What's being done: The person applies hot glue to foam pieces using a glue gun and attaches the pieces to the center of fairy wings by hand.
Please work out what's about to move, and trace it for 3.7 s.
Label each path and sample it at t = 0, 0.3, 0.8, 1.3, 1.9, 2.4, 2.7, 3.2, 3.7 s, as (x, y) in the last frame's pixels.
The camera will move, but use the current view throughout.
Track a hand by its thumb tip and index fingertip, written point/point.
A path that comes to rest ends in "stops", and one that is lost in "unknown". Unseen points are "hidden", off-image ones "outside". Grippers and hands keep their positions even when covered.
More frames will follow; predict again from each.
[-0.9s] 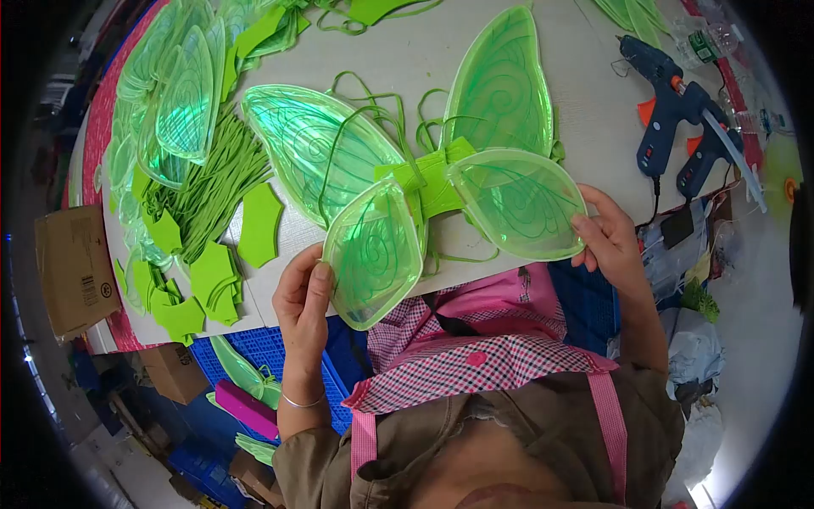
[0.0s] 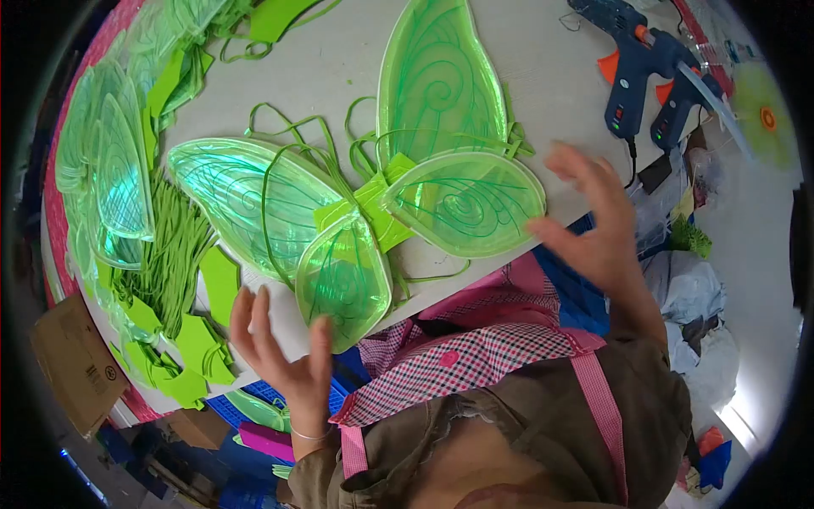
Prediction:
large dark blue glue gun: (633, 53) (633, 53) (633, 53) (657, 57) (487, 237) (559, 247) (578, 204) (554, 217) (689, 67)
left hand: (319, 313)/(261, 290) (389, 308)/(303, 249) (394, 312)/(307, 255) (239, 318)/(192, 307) (216, 310)/(198, 305) (216, 306)/(195, 303) stops
right hand: (535, 222)/(558, 145) (444, 245)/(440, 160) (457, 235)/(467, 147) (642, 94)/(643, 83) (507, 293)/(472, 266) (591, 300)/(541, 276) (592, 257)/(541, 221) (580, 273)/(550, 276) (665, 92)/(660, 71)

